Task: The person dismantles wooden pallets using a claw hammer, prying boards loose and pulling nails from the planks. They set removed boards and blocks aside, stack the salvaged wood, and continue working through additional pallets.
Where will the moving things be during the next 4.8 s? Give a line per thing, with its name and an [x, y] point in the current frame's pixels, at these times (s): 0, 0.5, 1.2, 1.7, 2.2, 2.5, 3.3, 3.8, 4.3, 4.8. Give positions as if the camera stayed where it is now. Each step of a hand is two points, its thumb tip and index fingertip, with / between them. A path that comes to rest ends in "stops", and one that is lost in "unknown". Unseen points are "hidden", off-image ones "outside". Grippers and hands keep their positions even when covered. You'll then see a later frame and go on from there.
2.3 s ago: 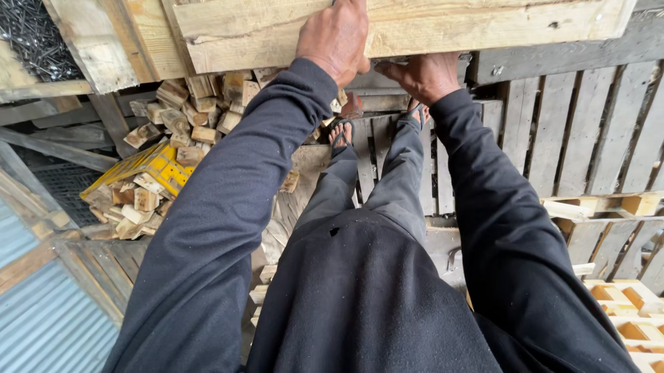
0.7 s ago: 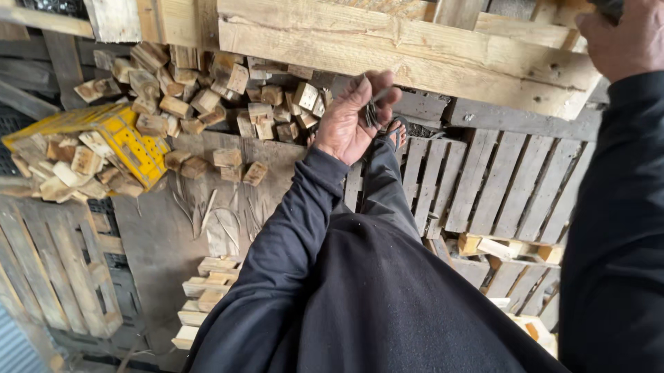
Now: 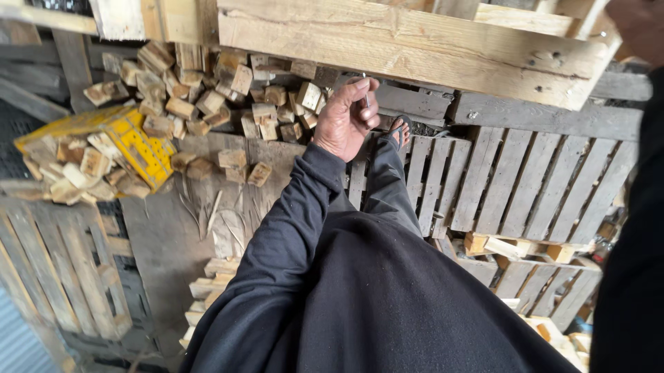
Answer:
claw hammer with black handle: [515, 94] [451, 159] [430, 134] [452, 134] [487, 137] [444, 142] [617, 280] [435, 127] [445, 115] [444, 120]
handful of metal nails: [367, 102] [388, 79] [418, 48] [427, 57] [398, 13] [398, 14] [397, 3] [389, 9] [380, 15] [371, 21]
left hand: [361, 85]/[369, 88] [369, 58]/[377, 63] [419, 58]/[420, 52] [425, 57]/[431, 55] [399, 8]/[404, 3] [401, 11]/[406, 8] [402, 9]/[404, 4] outside [365, 5]/[370, 17] [393, 25]/[388, 26]
right hand: [608, 19]/[619, 14] [413, 203]/[413, 204] [403, 174]/[403, 183] [421, 186]/[417, 188] [463, 184]/[448, 190] [424, 172]/[424, 185] [582, 295]/[539, 221] [423, 158]/[422, 171] [428, 149]/[422, 164] [428, 154]/[423, 166]

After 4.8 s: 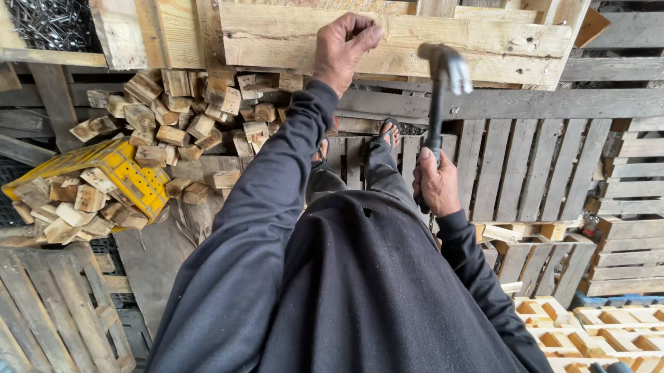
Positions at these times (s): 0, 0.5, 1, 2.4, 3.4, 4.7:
claw hammer with black handle: [436, 114] [423, 123] [422, 99] [438, 131] [417, 94] outside
handful of metal nails: [358, 31] [374, 32] [389, 36] hidden hidden hidden
left hand: [379, 32]/[374, 34] [390, 36]/[386, 31] [400, 42]/[397, 37] outside outside [252, 74]/[256, 77]
right hand: [425, 148]/[421, 160] [416, 158]/[415, 170] [420, 138]/[421, 149] [472, 129]/[445, 139] [421, 140]/[414, 152] [424, 38]/[425, 23]

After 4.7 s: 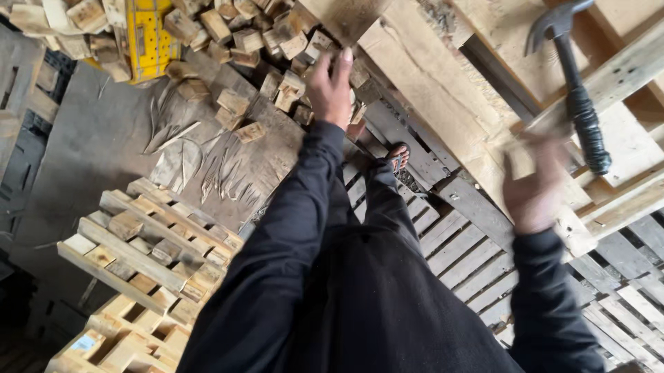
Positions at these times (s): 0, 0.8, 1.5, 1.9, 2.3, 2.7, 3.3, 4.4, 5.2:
long pale wooden plank: [456, 124] [484, 136] [483, 128] [491, 127] [485, 135] [480, 140] [491, 136] stops
left hand: [346, 51]/[346, 56] [391, 29]/[383, 32] [387, 30]/[381, 25] [376, 63]/[380, 9] [375, 62]/[380, 26] [357, 61]/outside [352, 58]/outside [380, 51]/[381, 44] [383, 51]/[381, 42]
right hand: [503, 151]/[515, 143] [405, 93]/[404, 73] [391, 82]/[406, 72] [390, 81]/[407, 67] [388, 84]/[406, 68] [474, 210]/[466, 192] [538, 206]/[529, 192] [405, 102]/[414, 88] [404, 95]/[417, 86]

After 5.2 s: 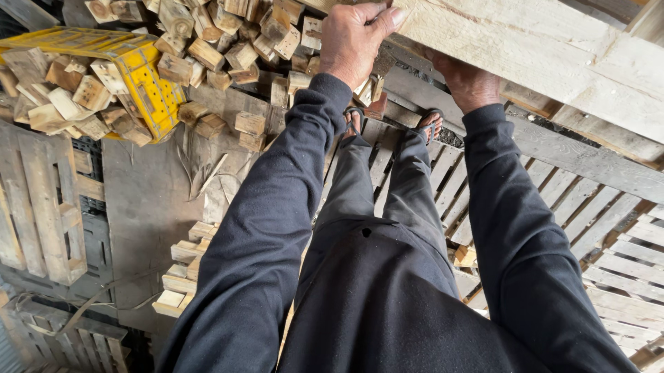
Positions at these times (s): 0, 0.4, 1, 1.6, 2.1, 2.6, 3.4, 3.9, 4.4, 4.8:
claw hammer with black handle: hidden hidden outside outside [578, 117] [480, 109] [469, 113] outside outside [617, 76]
handful of metal nails: hidden hidden [394, 110] [398, 113] [415, 60] outside [445, 24] hidden hidden hidden
left hand: [401, 15]/[394, 5] [395, 16]/[389, 0] [382, 76]/[392, 76] [394, 82]/[403, 87] [388, 77]/[403, 85] [456, 6]/[457, 8] [444, 33]/[454, 23] outside outside outside
right hand: [433, 53]/[444, 37] [429, 50]/[443, 34] outside outside [535, 168]/[522, 168] [451, 151]/[452, 155] [450, 158]/[445, 166] outside/[657, 219] outside [577, 152]/[547, 164]

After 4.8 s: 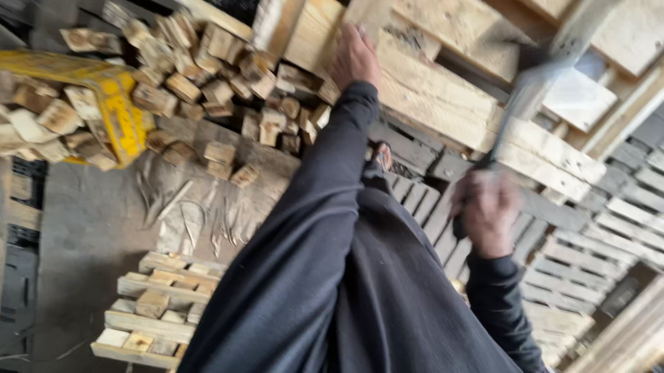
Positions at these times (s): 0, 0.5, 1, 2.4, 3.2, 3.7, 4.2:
claw hammer with black handle: [503, 130] [442, 138] [432, 139] [512, 110] [460, 95] [468, 96] [443, 104]
left hand: [362, 16]/[351, 18] [357, 12]/[348, 13] [347, 17]/[350, 28] [357, 34]/[363, 23] [344, 54]/[341, 53] stops
right hand: [485, 178]/[469, 186] [423, 176]/[422, 181] [422, 175]/[420, 180] [471, 169]/[461, 159] [461, 139]/[454, 149] [473, 137]/[464, 149] [439, 149]/[431, 155]

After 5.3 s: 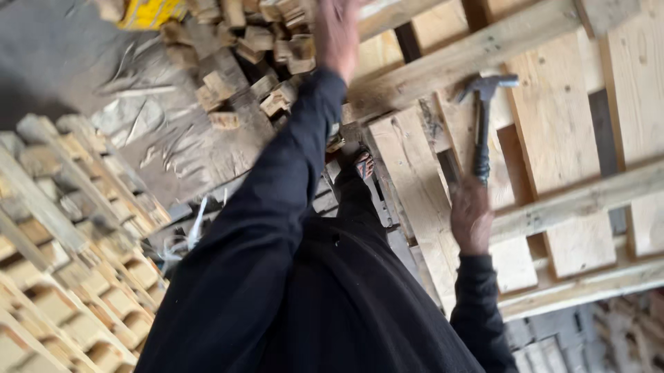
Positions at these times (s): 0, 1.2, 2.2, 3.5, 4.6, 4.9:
long pale wooden plank: [423, 212] [132, 103] [31, 176] [48, 189] stops
left hand: [352, 16]/[346, 0] [279, 206]/[275, 181] [116, 210]/[140, 215] [142, 221]/[155, 218] [227, 222]/[226, 208] [231, 188]/[226, 180]
right hand: [456, 190]/[465, 182] [190, 80]/[225, 84] [53, 154]/[74, 155] [87, 168]/[112, 163] [216, 204]/[220, 202] [248, 180]/[250, 180]

